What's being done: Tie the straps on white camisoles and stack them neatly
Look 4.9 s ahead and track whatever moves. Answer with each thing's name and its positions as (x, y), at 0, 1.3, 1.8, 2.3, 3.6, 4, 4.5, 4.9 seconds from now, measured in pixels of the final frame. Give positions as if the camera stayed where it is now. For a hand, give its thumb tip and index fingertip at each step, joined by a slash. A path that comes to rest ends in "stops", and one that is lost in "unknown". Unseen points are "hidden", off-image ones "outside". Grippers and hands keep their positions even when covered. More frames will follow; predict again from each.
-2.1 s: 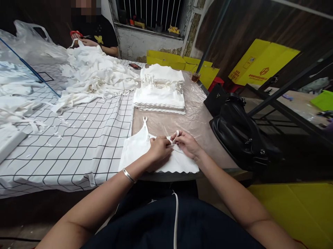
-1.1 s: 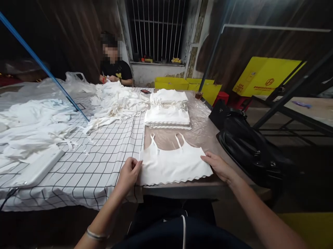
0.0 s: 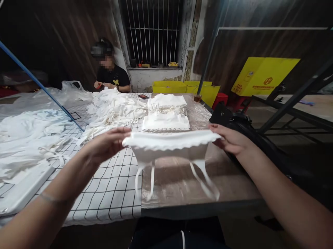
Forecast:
white camisole: (171, 147) (166, 122) stops
white camisole: hidden (95, 132) (88, 131) (78, 104) (171, 152) (169, 154) (165, 150) (181, 145)
left hand: (128, 135)/(128, 129) (108, 120)/(105, 119) (81, 123)/(78, 127) (68, 67)/(62, 72) (160, 134)/(155, 134) (156, 135)/(152, 137) (161, 124)/(160, 125) (173, 140)/(167, 136)

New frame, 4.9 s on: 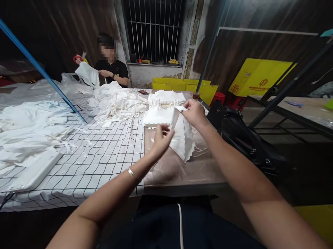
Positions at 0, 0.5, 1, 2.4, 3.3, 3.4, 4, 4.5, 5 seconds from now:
white camisole: (180, 135) (184, 128) (174, 99) (173, 155) (177, 101) (177, 128) (183, 169) (177, 169) (180, 170)
left hand: (173, 130)/(167, 126) (190, 106)/(188, 100) (154, 74)/(152, 72) (149, 166)/(155, 165) (149, 105)/(150, 104) (150, 135)/(152, 133) (154, 178)/(150, 177) (180, 183)/(178, 166) (180, 183)/(179, 166)
right hand: (179, 111)/(184, 110) (187, 110)/(192, 105) (203, 98)/(206, 97) (203, 162)/(199, 160) unknown

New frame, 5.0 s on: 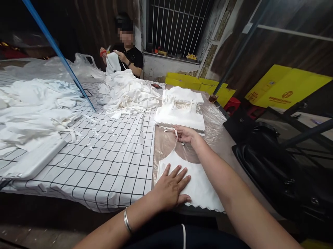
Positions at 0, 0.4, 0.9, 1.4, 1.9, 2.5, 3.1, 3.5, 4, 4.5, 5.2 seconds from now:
white camisole: (191, 183) (194, 183) (194, 190) (194, 192) (189, 181) (188, 183) (185, 178) (191, 180) (191, 181) (189, 183) (189, 184)
left hand: (193, 200)/(191, 177) (193, 200)/(191, 177) (189, 169)/(193, 173) (190, 158)/(194, 163) (176, 143)/(182, 146) (181, 145)/(186, 148) (174, 139)/(179, 144) (180, 205)/(180, 181) (177, 168)/(174, 163) (177, 167)/(175, 169) (176, 168)/(174, 170)
right hand: (174, 130)/(173, 129) (173, 140)/(170, 142) (193, 173)/(189, 168) (189, 171)/(184, 172) (196, 187)/(191, 192) (183, 161)/(185, 163) (205, 177)/(200, 181) (196, 145)/(197, 144) (187, 132)/(192, 133) (179, 165)/(183, 160) (176, 167)/(180, 162)

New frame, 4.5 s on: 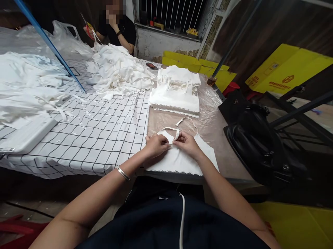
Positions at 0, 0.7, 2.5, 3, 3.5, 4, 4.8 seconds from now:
left hand: (170, 145)/(168, 147) (169, 146)/(167, 149) (169, 183)/(174, 162) (199, 131)/(193, 135) unknown
right hand: (171, 143)/(175, 139) (168, 144)/(173, 140) (184, 110)/(190, 115) (193, 141)/(193, 142) (176, 160)/(178, 145) (179, 158)/(179, 146) (218, 132)/(209, 136)

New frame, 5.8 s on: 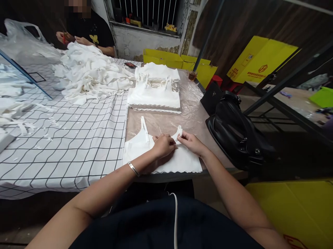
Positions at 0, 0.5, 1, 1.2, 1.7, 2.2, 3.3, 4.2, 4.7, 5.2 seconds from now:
white camisole: (163, 157) (163, 158) (162, 156) (162, 153) (163, 153) (164, 155) (160, 61) (156, 96) stops
white camisole: hidden hidden hidden hidden hidden hidden hidden hidden (94, 70) (65, 16)
left hand: (176, 146)/(175, 147) (177, 146)/(174, 148) (177, 150)/(177, 145) (185, 180)/(186, 161) (161, 163)/(161, 155) (128, 154)/(127, 159) (124, 54)/(124, 47) (140, 95)/(139, 91) (94, 63)/(94, 64) outside
right hand: (176, 138)/(177, 138) (175, 141)/(175, 141) (178, 142)/(179, 141) (180, 121)/(181, 121) (182, 117)/(189, 122) (195, 154)/(201, 157) (193, 63)/(198, 63) (168, 101)/(170, 96) unknown

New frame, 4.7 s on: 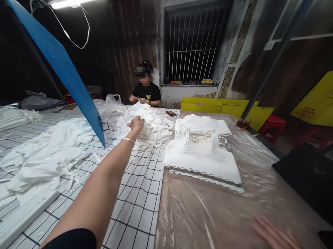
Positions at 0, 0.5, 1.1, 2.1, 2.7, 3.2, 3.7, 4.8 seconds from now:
white camisole: (142, 126) (131, 106) outside outside outside outside outside outside
left hand: (144, 120)/(143, 121) (130, 75)/(126, 76) outside/(184, 210) (174, 242)/(163, 242) outside (163, 221)/(179, 209) outside/(144, 248) outside

